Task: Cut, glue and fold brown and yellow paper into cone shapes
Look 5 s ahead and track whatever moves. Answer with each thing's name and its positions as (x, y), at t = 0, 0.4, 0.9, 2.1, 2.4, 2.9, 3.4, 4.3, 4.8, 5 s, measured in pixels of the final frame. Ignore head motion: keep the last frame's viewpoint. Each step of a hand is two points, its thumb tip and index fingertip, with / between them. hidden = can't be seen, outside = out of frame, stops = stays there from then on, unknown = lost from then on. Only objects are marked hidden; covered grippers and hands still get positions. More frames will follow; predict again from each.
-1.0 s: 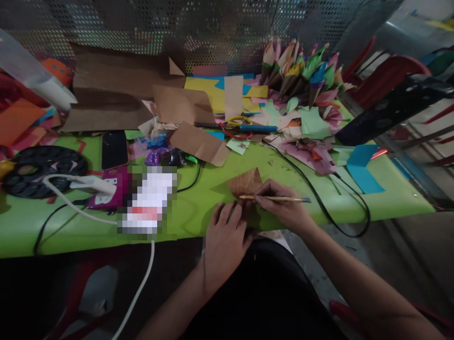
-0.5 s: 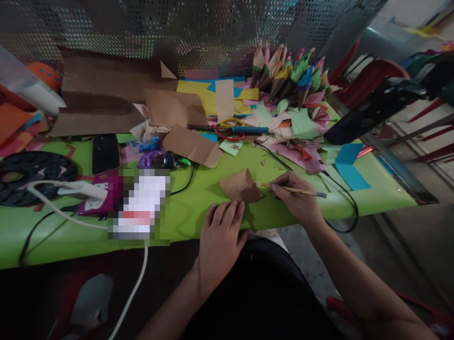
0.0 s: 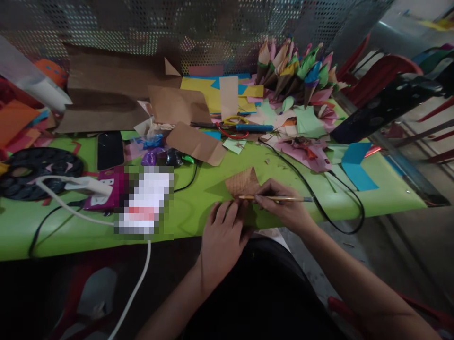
small brown paper piece: (243, 184) (241, 183) (242, 184) (242, 184) (243, 185) (243, 184) (243, 184) (249, 176) (250, 158) (249, 133)
yellow pencil: (275, 198) (274, 197) (289, 194) (295, 196) (307, 196) (282, 202) (305, 196) (260, 162) (263, 175) (263, 175)
left hand: (250, 226)/(247, 203) (246, 226)/(247, 202) (246, 226)/(246, 203) (246, 225)/(247, 204) (245, 225)/(247, 204) (244, 225)/(246, 206) (246, 225)/(247, 204) (232, 184)/(236, 185) (242, 162)/(235, 159) (240, 141)/(230, 139)
right hand: (253, 196)/(258, 201) (253, 196)/(256, 201) (266, 190)/(270, 193) (272, 191)/(277, 195) (279, 190)/(283, 194) (260, 201)/(262, 205) (281, 191)/(284, 194) (274, 169)/(258, 156) (252, 167)/(257, 163) (257, 138)/(257, 138)

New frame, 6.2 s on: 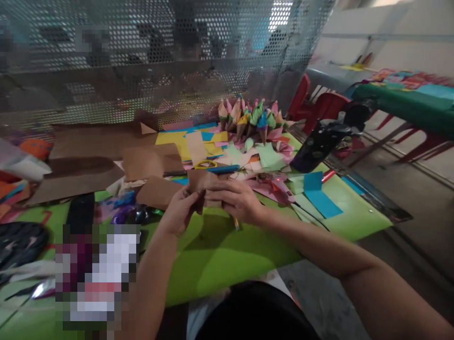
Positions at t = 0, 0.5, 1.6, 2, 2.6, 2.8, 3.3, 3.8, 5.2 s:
small brown paper piece: (200, 183) (205, 186) (210, 185) (210, 185) (216, 181) (218, 181) (222, 184) stops
left hand: (208, 192)/(201, 192) (215, 194)/(211, 192) (215, 193)/(214, 186) (216, 192)/(215, 188) (207, 186)/(214, 193) (219, 193)/(221, 188) (219, 196)/(222, 182) (212, 197)/(220, 180) (216, 191)/(216, 185)
right hand: (218, 199)/(202, 200) (216, 199)/(213, 200) (214, 201)/(215, 200) (214, 201)/(216, 201) (219, 186)/(228, 192) (220, 184)/(231, 191) (223, 181)/(226, 186) (224, 180)/(224, 187) (221, 185)/(225, 188)

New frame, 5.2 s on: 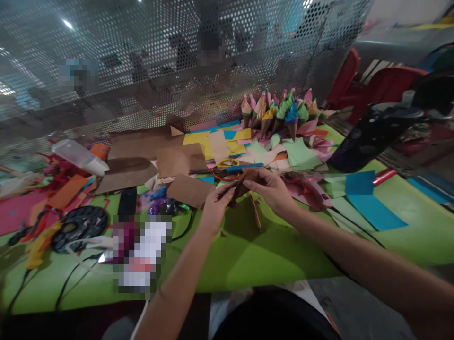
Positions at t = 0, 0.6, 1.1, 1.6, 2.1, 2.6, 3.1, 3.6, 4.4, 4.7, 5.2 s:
left hand: (237, 189)/(238, 182) (239, 192)/(239, 189) (240, 194)/(239, 187) (243, 195)/(242, 187) (242, 195)/(241, 188) (244, 197)/(244, 191) (234, 189)/(232, 188) (235, 190)/(230, 191) (239, 194)/(234, 191) (234, 187)/(234, 192) (236, 190)/(236, 190)
right hand: (242, 182)/(247, 185) (241, 186)/(245, 188) (243, 186)/(250, 188) (247, 182)/(258, 181) (246, 182)/(248, 171) (247, 180)/(249, 168) (246, 178)/(253, 179) (246, 181)/(253, 172) (246, 178)/(256, 176) stops

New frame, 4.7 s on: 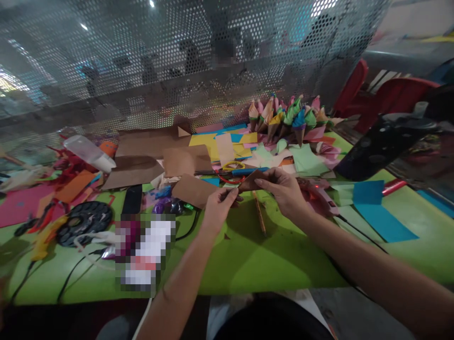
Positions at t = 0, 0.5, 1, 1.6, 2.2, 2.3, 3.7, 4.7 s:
small brown paper piece: (253, 180) (253, 180) (252, 182) (251, 182) (245, 190) (245, 185) (255, 183) (255, 184)
left hand: (241, 189)/(240, 194) (242, 193)/(242, 192) (243, 194)/(243, 194) (248, 197)/(247, 193) (249, 196)/(248, 202) (246, 193)/(240, 204) (244, 195)/(244, 198) (243, 194)/(243, 202)
right hand: (253, 181)/(264, 179) (255, 180)/(264, 179) (254, 180)/(264, 179) (255, 180)/(264, 179) (247, 190)/(254, 187) (245, 191)/(251, 185) (252, 184)/(253, 182) (252, 183)/(255, 184)

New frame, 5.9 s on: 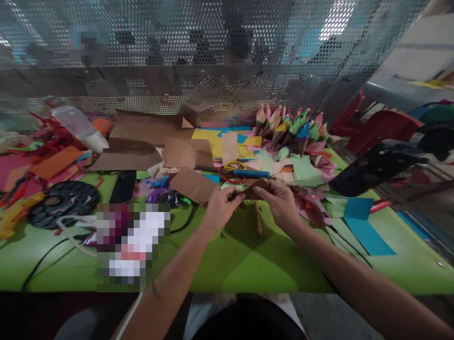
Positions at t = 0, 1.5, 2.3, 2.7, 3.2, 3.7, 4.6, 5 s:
small brown paper piece: (255, 189) (247, 182) (247, 182) (247, 183) (251, 185) (245, 182) (254, 184) (250, 190)
left hand: (247, 194)/(245, 200) (238, 189)/(231, 201) (242, 189)/(233, 202) (240, 190)/(232, 203) (241, 191)/(234, 204) (237, 188)/(230, 201) (242, 192)/(241, 197) (244, 192)/(244, 195)
right hand: (251, 189)/(252, 192) (257, 183)/(257, 183) (248, 188)/(250, 189) (248, 192)/(251, 195) (244, 197)/(245, 190) (262, 178)/(265, 183) (252, 187)/(260, 190) (247, 193)/(250, 193)

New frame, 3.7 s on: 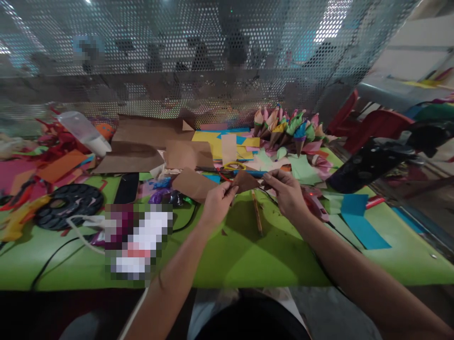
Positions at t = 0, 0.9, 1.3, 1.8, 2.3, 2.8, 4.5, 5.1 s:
small brown paper piece: (245, 181) (253, 183) (250, 189) (209, 168) (203, 166) (214, 170) stops
blue craft knife: (255, 174) (255, 174) (255, 174) (244, 174) (252, 163) (250, 172) stops
red-handled scissors: (233, 179) (233, 179) (233, 179) (233, 179) (233, 179) (231, 181) (251, 182) (252, 185)
left hand: (237, 187)/(230, 200) (242, 191)/(241, 196) (243, 191)/(244, 194) (204, 168)/(205, 177) (198, 167)/(199, 176) (207, 170)/(207, 181) stops
right hand: (261, 176)/(263, 181) (252, 185)/(259, 188) (246, 192)/(249, 191) (253, 179)/(244, 171) (266, 160)/(259, 157) (229, 179)/(224, 167) (244, 196)/(238, 182) (244, 198)/(241, 190)

